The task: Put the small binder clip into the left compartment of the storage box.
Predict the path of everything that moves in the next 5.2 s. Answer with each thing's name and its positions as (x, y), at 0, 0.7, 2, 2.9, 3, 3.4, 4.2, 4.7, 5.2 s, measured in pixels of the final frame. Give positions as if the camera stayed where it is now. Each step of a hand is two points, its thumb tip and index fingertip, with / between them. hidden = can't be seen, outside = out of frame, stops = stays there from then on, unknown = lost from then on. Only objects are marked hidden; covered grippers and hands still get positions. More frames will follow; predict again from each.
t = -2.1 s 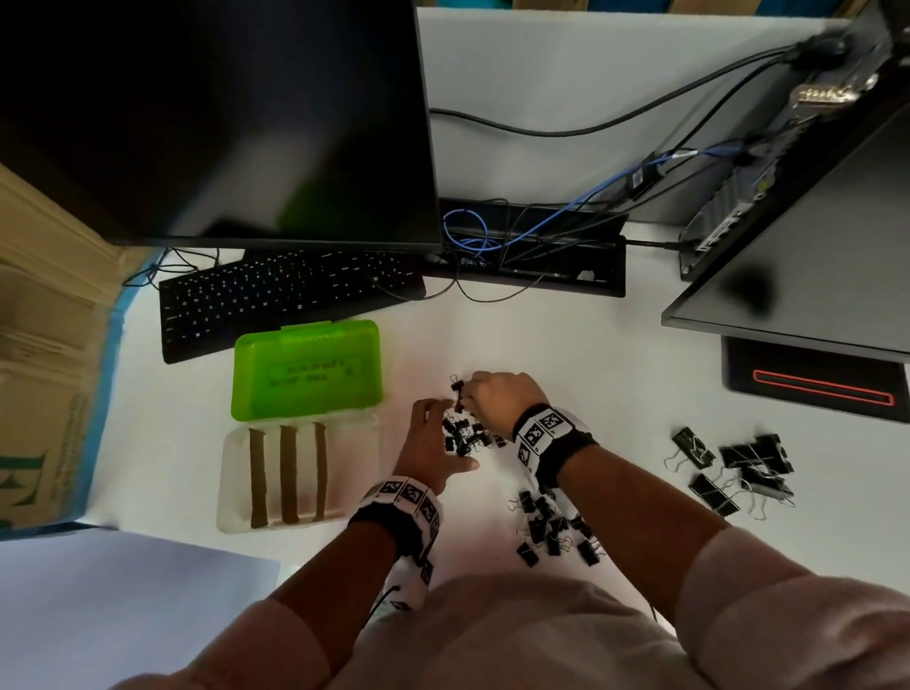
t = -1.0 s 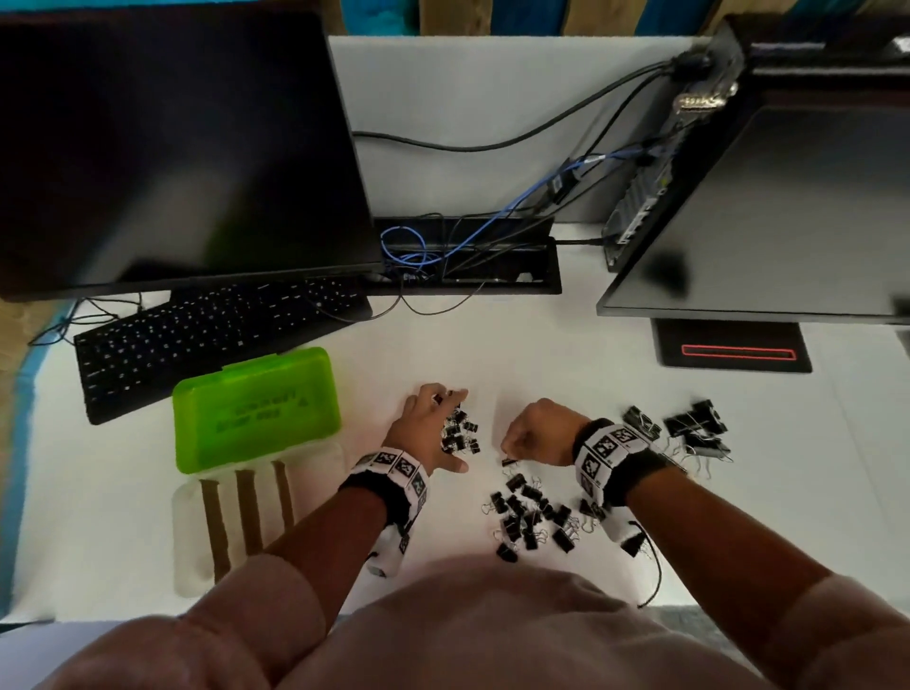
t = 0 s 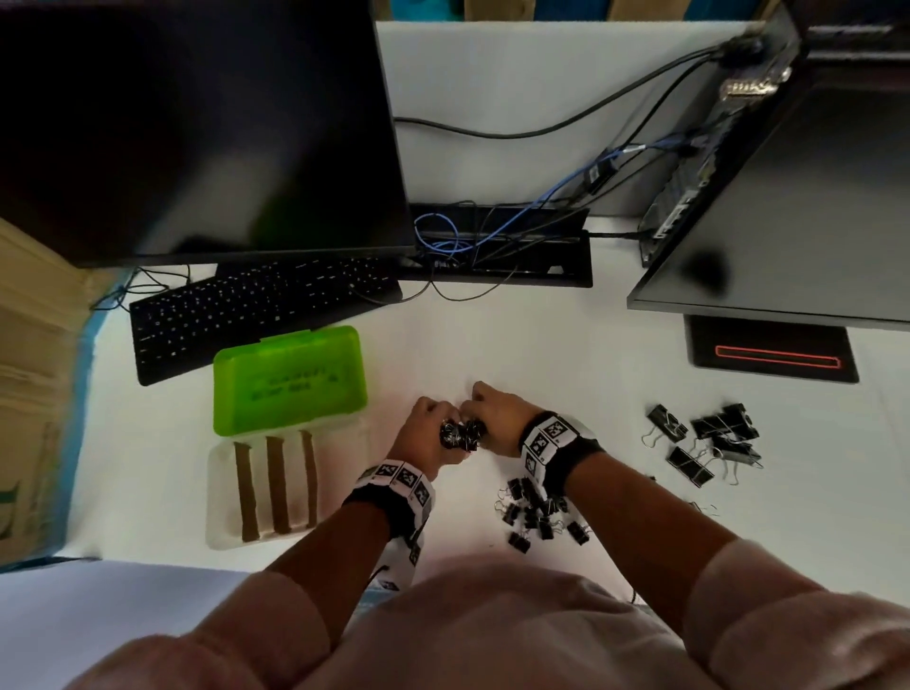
bunch of small black binder clips: (462, 434) (461, 423) (219, 489) (228, 498) stops
left hand: (463, 460)/(458, 425) (474, 441)/(471, 423) (232, 515)/(210, 490) (298, 451)/(290, 421) (343, 441)/(340, 413) (452, 480)/(446, 402) (433, 458)/(440, 445) (399, 473)/(408, 460) (339, 464)/(357, 458)
right hand: (478, 436)/(466, 421) (505, 423)/(484, 402) (207, 471)/(199, 478) (337, 411)/(323, 418) (401, 392)/(382, 398) (522, 425)/(484, 370) (469, 453)/(459, 447) (452, 463)/(432, 454) (434, 454)/(427, 450)

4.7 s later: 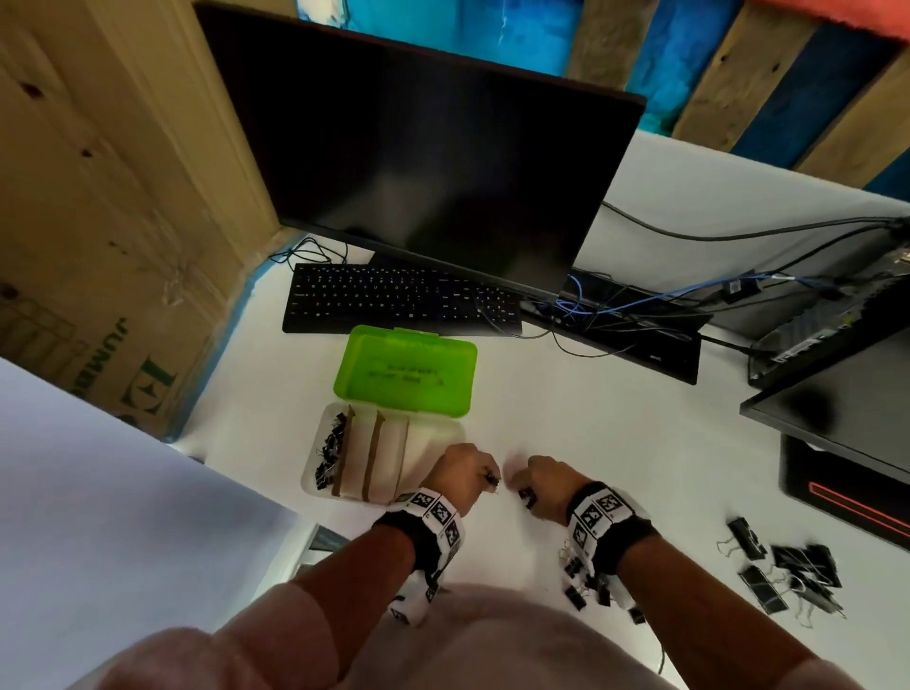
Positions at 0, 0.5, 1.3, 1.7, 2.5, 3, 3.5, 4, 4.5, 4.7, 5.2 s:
bunch of medium black binder clips: (586, 580) (586, 580) hidden hidden (603, 578) (551, 519) (563, 523) (568, 531) (543, 520) (543, 512) (530, 514)
left hand: (486, 486)/(496, 478) (443, 457)/(461, 457) (320, 470)/(331, 459) (350, 448)/(359, 422) (592, 616)/(616, 531) (554, 528)/(555, 499) (556, 573)/(575, 480) (571, 563)/(585, 509) (540, 533)/(555, 515) (542, 521)/(552, 508) (520, 523)/(530, 509)
right hand: (533, 496)/(512, 482) (520, 482)/(513, 476) (334, 436)/(327, 441) (380, 420)/(364, 426) (625, 630)/(614, 538) (566, 540)/(552, 502) (585, 571)/(565, 493) (646, 568)/(626, 564) (626, 599)/(612, 608) (612, 567)/(597, 520) (537, 531)/(533, 498)

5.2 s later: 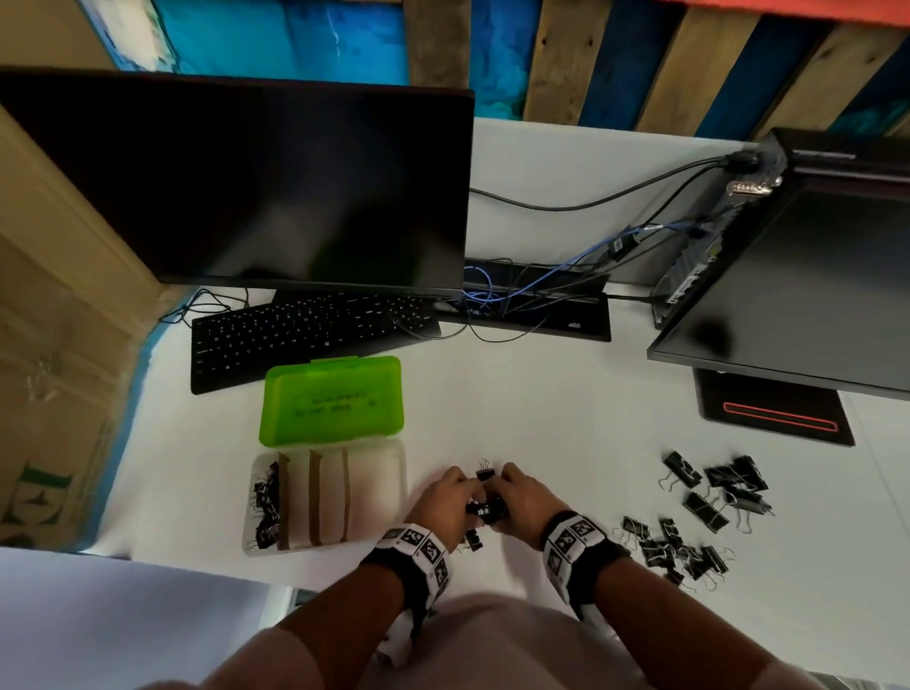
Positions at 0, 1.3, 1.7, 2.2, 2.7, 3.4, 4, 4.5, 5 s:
bunch of medium black binder clips: (485, 506) (293, 486) (292, 484) (290, 483) (293, 495) stops
left hand: (476, 519)/(483, 502) (280, 530)/(297, 522) (269, 532)/(288, 521) (270, 516)/(290, 500) (286, 521)/(302, 482) (456, 531)/(460, 493) (468, 526)/(476, 516) (454, 519)/(460, 511) (454, 507)/(469, 508)
right hand: (494, 521)/(485, 490) (284, 477)/(275, 455) (277, 466)/(288, 444) (302, 459)/(308, 466) (327, 465)/(311, 472) (520, 462)/(488, 448) (503, 532)/(481, 465) (493, 505)/(488, 487) (509, 493)/(503, 482)

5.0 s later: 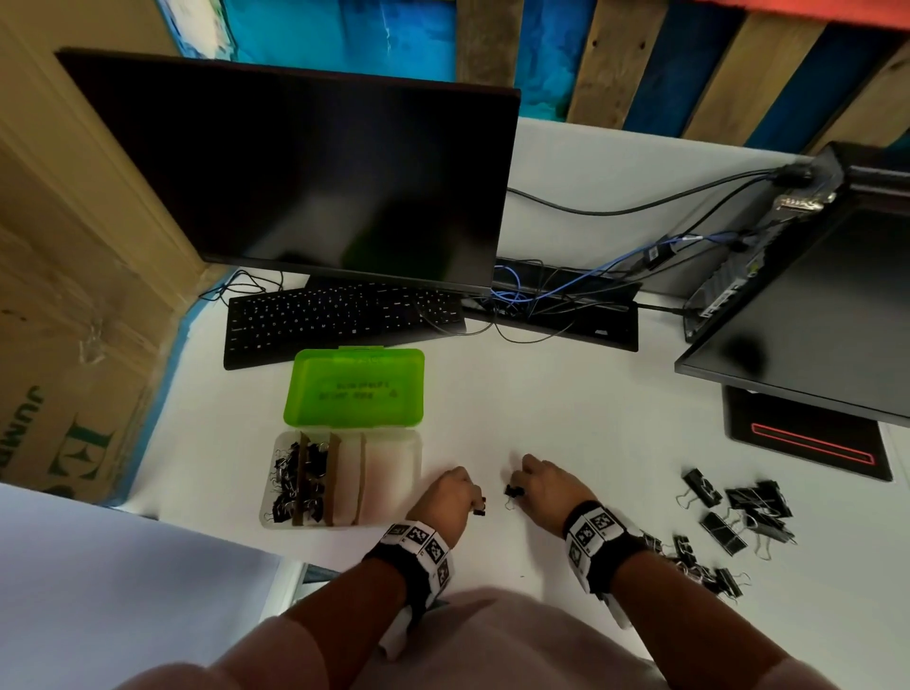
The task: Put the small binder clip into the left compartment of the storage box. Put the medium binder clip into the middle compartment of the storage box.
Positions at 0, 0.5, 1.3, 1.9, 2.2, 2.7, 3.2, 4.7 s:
bunch of medium-large black binder clips: (697, 566) (697, 566) (697, 566) (697, 566) (697, 566) (697, 566) (630, 530) (403, 462)
left hand: (466, 502)/(481, 504) (460, 495)/(472, 498) (299, 500)/(313, 479) (335, 469)/(349, 452) (488, 481)/(503, 460) (621, 594)/(653, 511) (602, 540)/(615, 508) (416, 480)/(409, 458)
right hand: (521, 493)/(516, 482) (493, 491)/(489, 491) (309, 449)/(307, 450) (362, 433)/(355, 437) (572, 459)/(551, 451) (699, 630)/(709, 549) (611, 556)/(617, 518) (437, 415)/(438, 420)

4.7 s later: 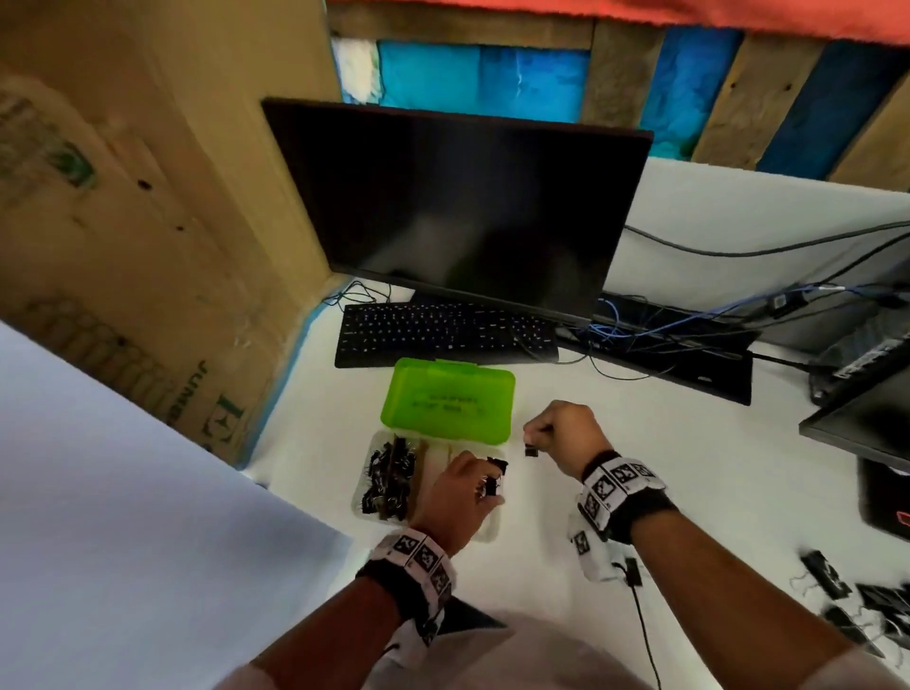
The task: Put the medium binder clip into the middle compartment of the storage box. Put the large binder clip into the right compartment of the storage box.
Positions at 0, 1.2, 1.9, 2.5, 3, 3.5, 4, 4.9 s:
bunch of medium-large black binder clips: (492, 478) (430, 481) stops
bunch of large black binder clips: (857, 602) (857, 602) (857, 602) (857, 602) (857, 602) (857, 602) (857, 602) (823, 602)
left hand: (502, 499)/(496, 475) (514, 518)/(531, 502) (577, 549)/(584, 524) (502, 499)/(491, 480) (430, 513)/(417, 477) (413, 491)/(429, 481) (497, 479)/(525, 457) (826, 633)/(858, 602)
right hand: (528, 438)/(528, 444) (547, 486)/(543, 468) (633, 549)/(610, 525) (513, 459)/(500, 461) (434, 454)/(411, 462) (454, 455)/(434, 453) (553, 469)/(530, 447) (853, 624)/(844, 578)

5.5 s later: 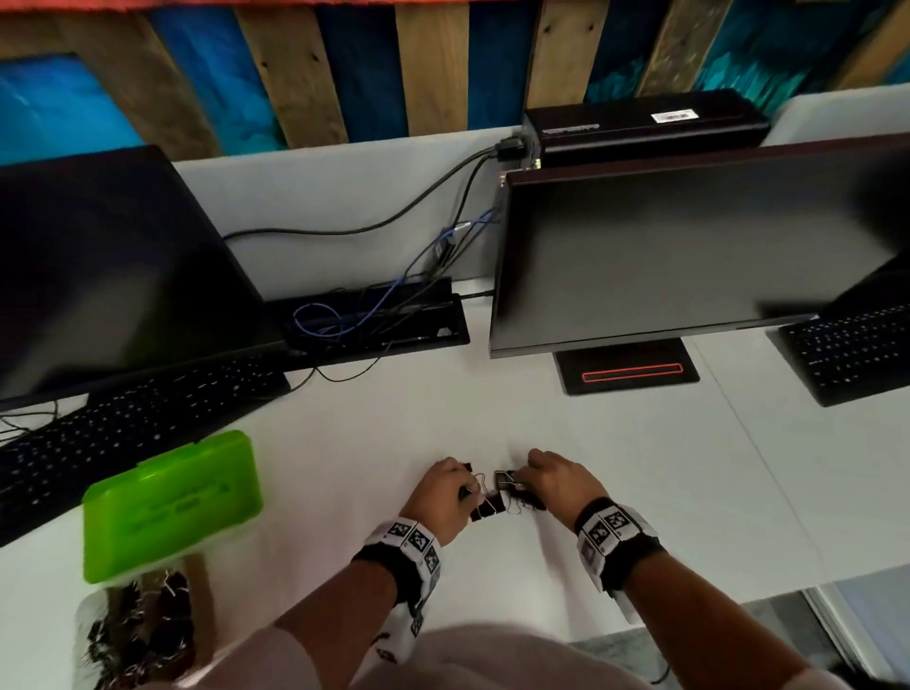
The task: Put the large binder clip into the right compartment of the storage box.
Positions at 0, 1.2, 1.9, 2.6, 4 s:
bunch of large black binder clips: (496, 491) (196, 611) (225, 604) (220, 598) (220, 598)
left hand: (481, 496)/(477, 495) (202, 633)/(221, 613) (207, 625)/(220, 596) (75, 596)/(60, 570) (96, 566)/(88, 536)
right hand: (531, 511)/(528, 497) (203, 577)/(194, 578) (240, 570)/(235, 584) (235, 506)/(251, 482) (251, 548)/(204, 529)

